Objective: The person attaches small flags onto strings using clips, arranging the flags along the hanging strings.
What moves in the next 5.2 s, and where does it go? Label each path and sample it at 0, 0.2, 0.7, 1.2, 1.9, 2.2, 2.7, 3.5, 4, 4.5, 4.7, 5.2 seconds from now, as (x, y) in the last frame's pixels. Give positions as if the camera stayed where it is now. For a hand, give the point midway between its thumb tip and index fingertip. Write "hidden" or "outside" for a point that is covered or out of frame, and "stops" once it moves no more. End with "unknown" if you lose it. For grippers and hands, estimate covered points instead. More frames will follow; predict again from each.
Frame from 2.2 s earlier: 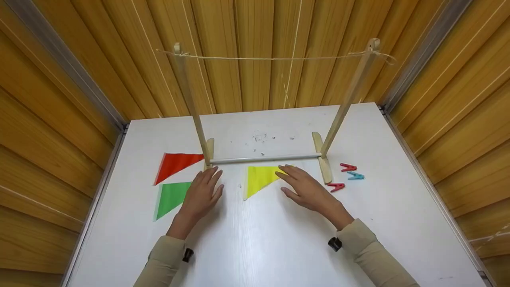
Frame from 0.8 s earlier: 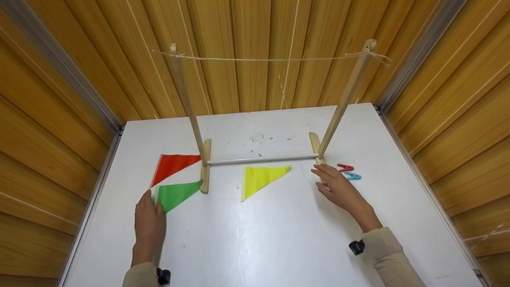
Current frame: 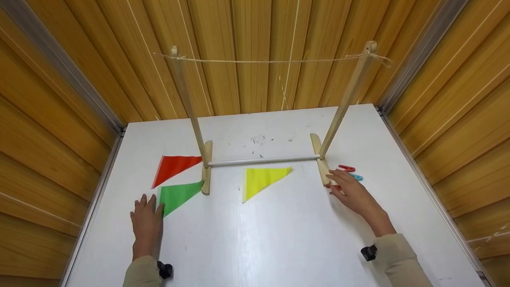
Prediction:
green triangular flag: (175, 196) (175, 196) (176, 196) (175, 195) (177, 199) (176, 192) (182, 187) (184, 188) (186, 185) (187, 184) (188, 182) (191, 176)
red clip: (336, 187) (336, 187) (336, 187) (336, 187) (336, 187) (335, 189) (334, 189) (333, 191) (333, 190) (331, 187) (329, 187) (326, 180)
left hand: (160, 203) (161, 200) (162, 200) (159, 199) (161, 197) (160, 195) (165, 190) (170, 182) (175, 178) (175, 176) (177, 174) (183, 170)
right hand: (334, 185) (335, 185) (334, 183) (334, 184) (332, 189) (335, 194) (336, 193) (333, 195) (334, 195) (332, 191) (330, 190) (327, 184)

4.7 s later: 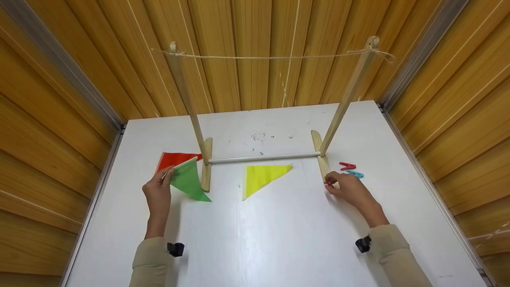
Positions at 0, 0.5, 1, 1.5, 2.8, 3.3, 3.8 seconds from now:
green triangular flag: (188, 179) (191, 174) (197, 162) (206, 161) (222, 149) (225, 141) (227, 134)
red clip: (330, 184) (326, 177) (321, 171) (312, 167) (296, 142) (288, 133) (276, 123)
left hand: (177, 171) (182, 167) (191, 158) (196, 156) (213, 142) (216, 135) (216, 124)
right hand: (331, 187) (328, 181) (325, 175) (316, 171) (302, 145) (294, 137) (284, 127)

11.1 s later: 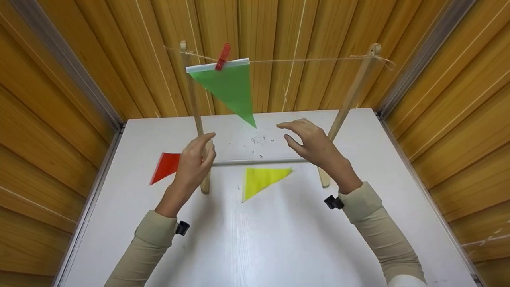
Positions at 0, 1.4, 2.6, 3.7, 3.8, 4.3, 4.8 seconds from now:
yellow triangular flag: (260, 179) (260, 179) (260, 179) (260, 179) (259, 178) (261, 186) (262, 191)
left hand: (219, 142) (241, 168) (242, 178) (247, 188) (247, 187) (244, 188) (243, 189)
right hand: (286, 134) (341, 154) (355, 174) (357, 181) stops

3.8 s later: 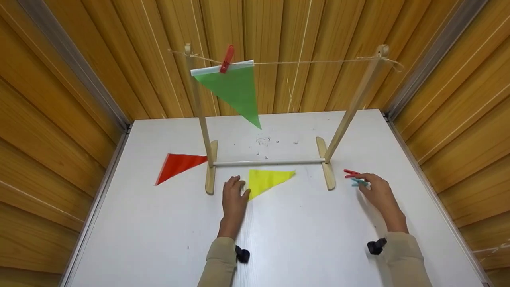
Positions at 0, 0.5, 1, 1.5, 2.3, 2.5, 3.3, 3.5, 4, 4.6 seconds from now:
yellow triangular flag: (264, 180) (266, 189) (266, 193) (266, 193) (265, 195) (264, 195) (267, 196) (268, 197) (265, 194) (263, 190)
light blue clip: (359, 183) (359, 182) (357, 183) (357, 184) (353, 190) (352, 188) (347, 187) stops
left hand: (251, 189) (248, 190) (247, 190) (247, 191) (246, 189) (246, 189) (249, 189) (248, 192) (244, 193) (242, 193)
right hand: (363, 184) (362, 184) (359, 185) (356, 187) (357, 185) (358, 182) (355, 187) (354, 189) stops

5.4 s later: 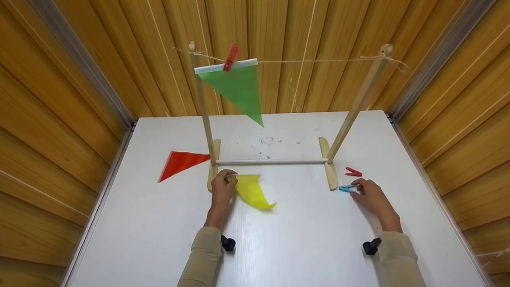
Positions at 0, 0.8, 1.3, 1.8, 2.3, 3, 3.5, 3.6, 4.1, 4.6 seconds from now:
yellow triangular flag: (251, 191) (262, 187) (259, 184) (260, 192) (257, 188) (259, 191) (259, 187) (259, 184) (264, 180) (270, 171)
light blue clip: (347, 188) (347, 188) (347, 188) (347, 188) (347, 188) (346, 185) (343, 178) (341, 177) (332, 168) (324, 158)
left hand: (239, 178) (248, 180) (248, 177) (257, 175) (252, 174) (253, 176) (254, 174) (255, 172) (260, 168) (265, 162)
right hand: (356, 192) (356, 191) (356, 191) (357, 191) (355, 192) (356, 188) (353, 181) (352, 180) (342, 173) (333, 162)

